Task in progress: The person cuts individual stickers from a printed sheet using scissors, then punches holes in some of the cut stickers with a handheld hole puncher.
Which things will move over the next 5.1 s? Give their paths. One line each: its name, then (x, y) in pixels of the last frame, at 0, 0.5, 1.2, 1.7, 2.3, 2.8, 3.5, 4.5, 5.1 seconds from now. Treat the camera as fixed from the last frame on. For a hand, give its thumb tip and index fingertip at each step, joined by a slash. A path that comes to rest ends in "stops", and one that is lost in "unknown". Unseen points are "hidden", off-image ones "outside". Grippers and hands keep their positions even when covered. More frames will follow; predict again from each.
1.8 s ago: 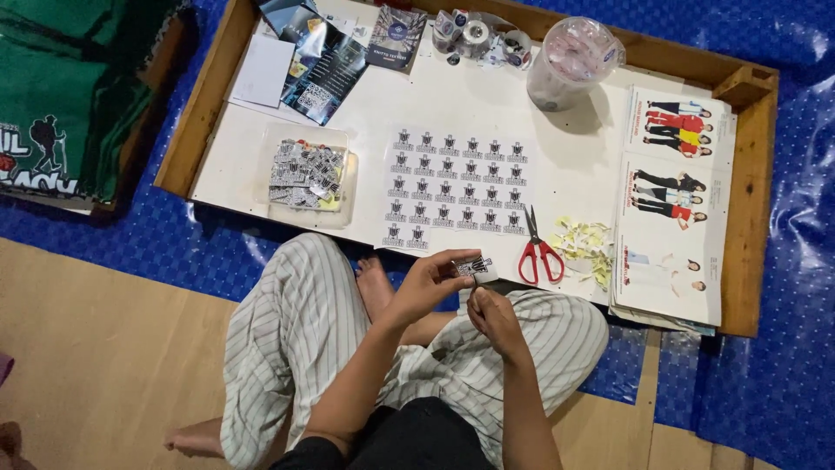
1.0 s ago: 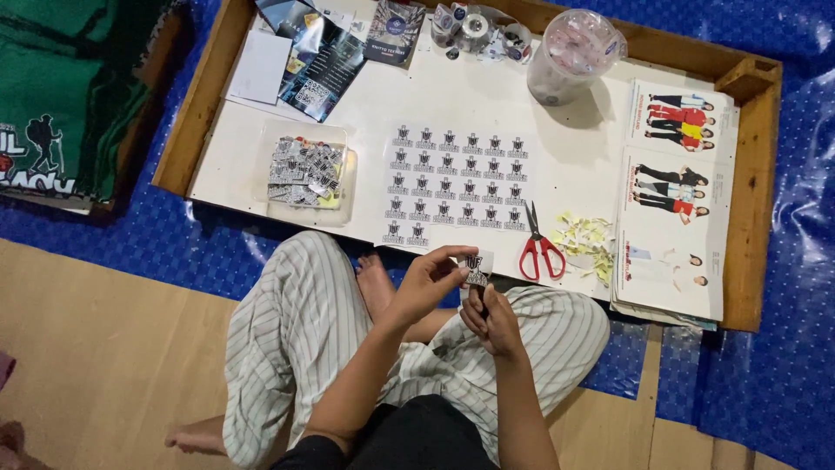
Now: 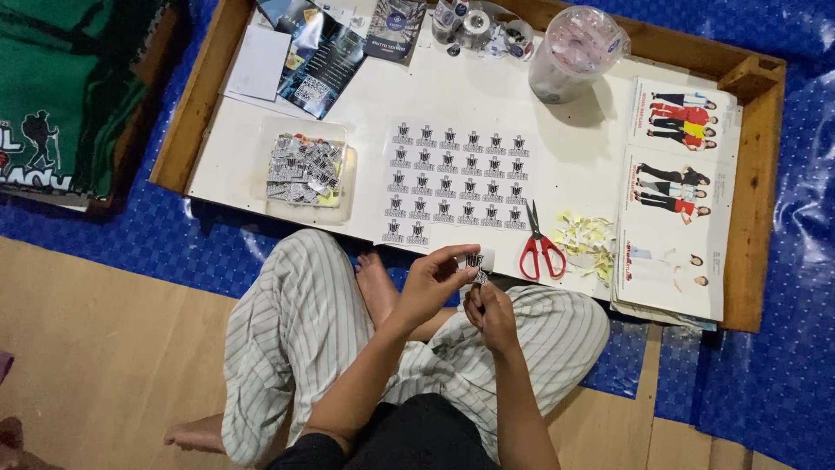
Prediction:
small black-and-white logo sticker: (476, 265) (476, 265) (477, 267) (481, 276) (486, 273) (465, 274) stops
left hand: (477, 275)/(478, 250) (478, 275)/(478, 249) (478, 276)/(480, 246) (470, 269)/(466, 260) (472, 273)/(463, 260) (457, 263)/(462, 253) (456, 266)/(460, 259) (462, 277)/(464, 257) (461, 274)/(466, 251)

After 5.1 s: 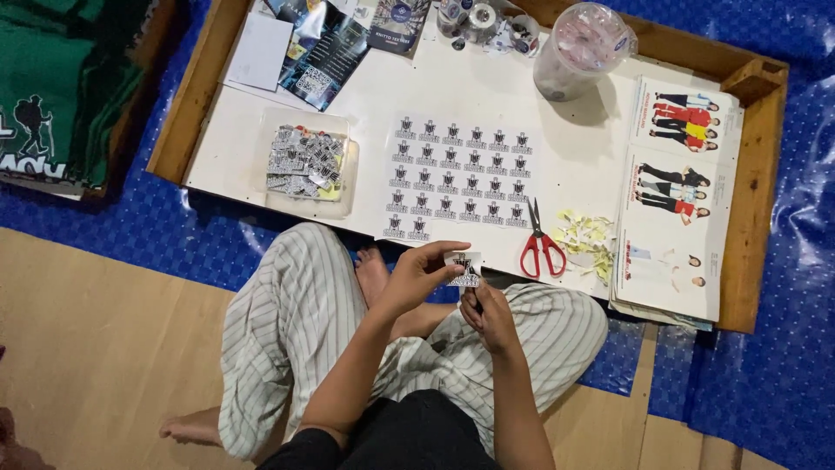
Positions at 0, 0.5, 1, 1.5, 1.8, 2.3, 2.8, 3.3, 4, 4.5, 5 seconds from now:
small black-and-white logo sticker: (463, 268) (449, 258) (464, 269) (469, 276) (460, 276) (449, 263) (450, 262) (448, 261) (457, 260) (482, 278) (478, 267)
small black thread snips: (474, 298) (510, 284) (514, 275) (513, 274) (566, 256) (615, 264) (588, 261) (568, 252) (599, 263) (487, 289) (485, 297)
left hand: (462, 270)/(468, 247) (448, 260)/(448, 237) (461, 272)/(460, 251) (466, 280)/(465, 261) (459, 280)/(455, 257) (448, 265)/(440, 246) (447, 258)/(443, 244) (445, 256)/(441, 242) (452, 255)/(448, 244) (476, 271)/(473, 262) (471, 260)/(465, 252)
right hand: (484, 278)/(477, 304) (523, 273)/(505, 296) (480, 275)/(500, 286) (488, 273)/(496, 269) (540, 256)/(549, 262) (597, 255)/(607, 253) (566, 259)/(572, 269) (546, 254)/(556, 261) (586, 256)/(595, 263) (484, 276)/(478, 288) (494, 276)/(476, 293)

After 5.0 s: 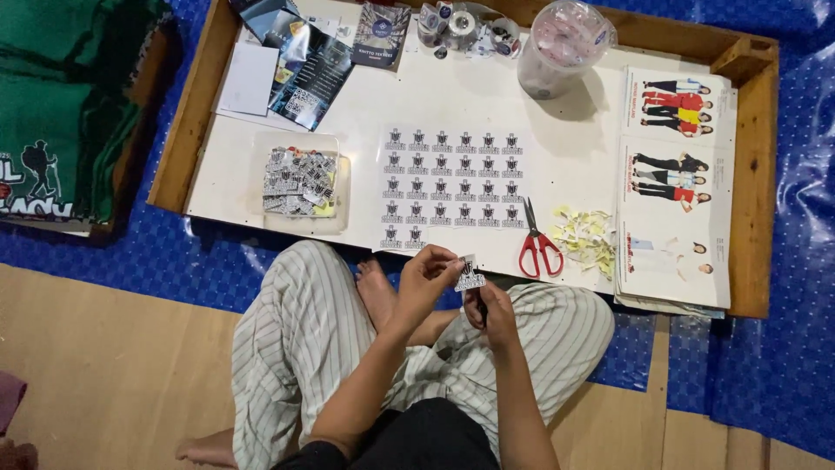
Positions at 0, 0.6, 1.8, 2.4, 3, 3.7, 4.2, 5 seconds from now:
small black-and-white logo sticker: (468, 273) (470, 278) (471, 281) (470, 280) (470, 283) (474, 282) (467, 281) (456, 290)
left hand: (461, 266)/(455, 259) (467, 274)/(458, 263) (468, 275)/(457, 266) (468, 275)/(457, 265) (467, 278)/(463, 266) (470, 277)/(464, 267) (465, 276)/(462, 264) (457, 288)/(456, 268)

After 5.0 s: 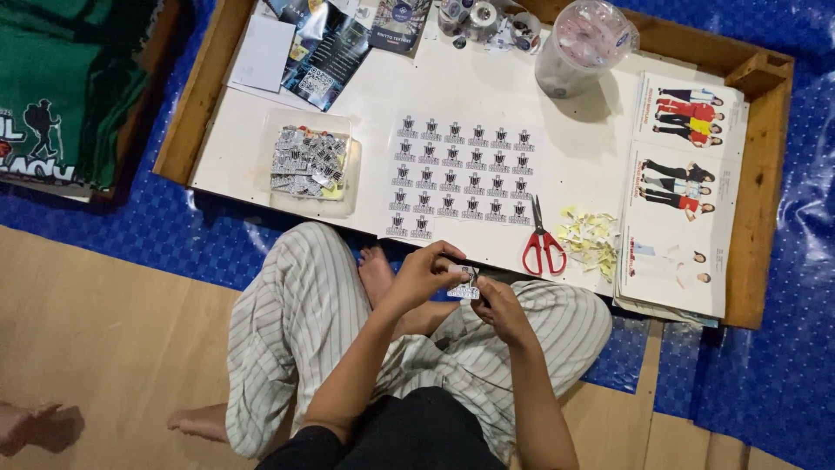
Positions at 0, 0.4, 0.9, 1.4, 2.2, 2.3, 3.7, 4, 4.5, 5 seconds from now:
small black-and-white logo sticker: (463, 282) (467, 258) (464, 245) (465, 248) (464, 249) (463, 249) (462, 249) (461, 248) (462, 252) (470, 267)
small black thread snips: (478, 290) (477, 280) (476, 272) (477, 275) (477, 276) (477, 276) (474, 277) (473, 277) (475, 279) (480, 287)
left hand: (464, 281)/(464, 260) (461, 257)/(458, 236) (478, 251)/(463, 229) (479, 253)/(461, 232) (473, 255)/(456, 234) (473, 255)/(455, 234) (472, 252)/(472, 232) (473, 253)/(470, 229) (472, 257)/(470, 235) (469, 260)/(463, 244)
right hand: (483, 274)/(480, 302) (484, 270)/(477, 296) (486, 261)/(473, 284) (487, 264)/(476, 289) (488, 266)/(476, 292) (487, 267)/(476, 293) (485, 265)/(475, 291) (484, 266)/(474, 291) (485, 267)/(475, 292) (489, 267)/(481, 294)

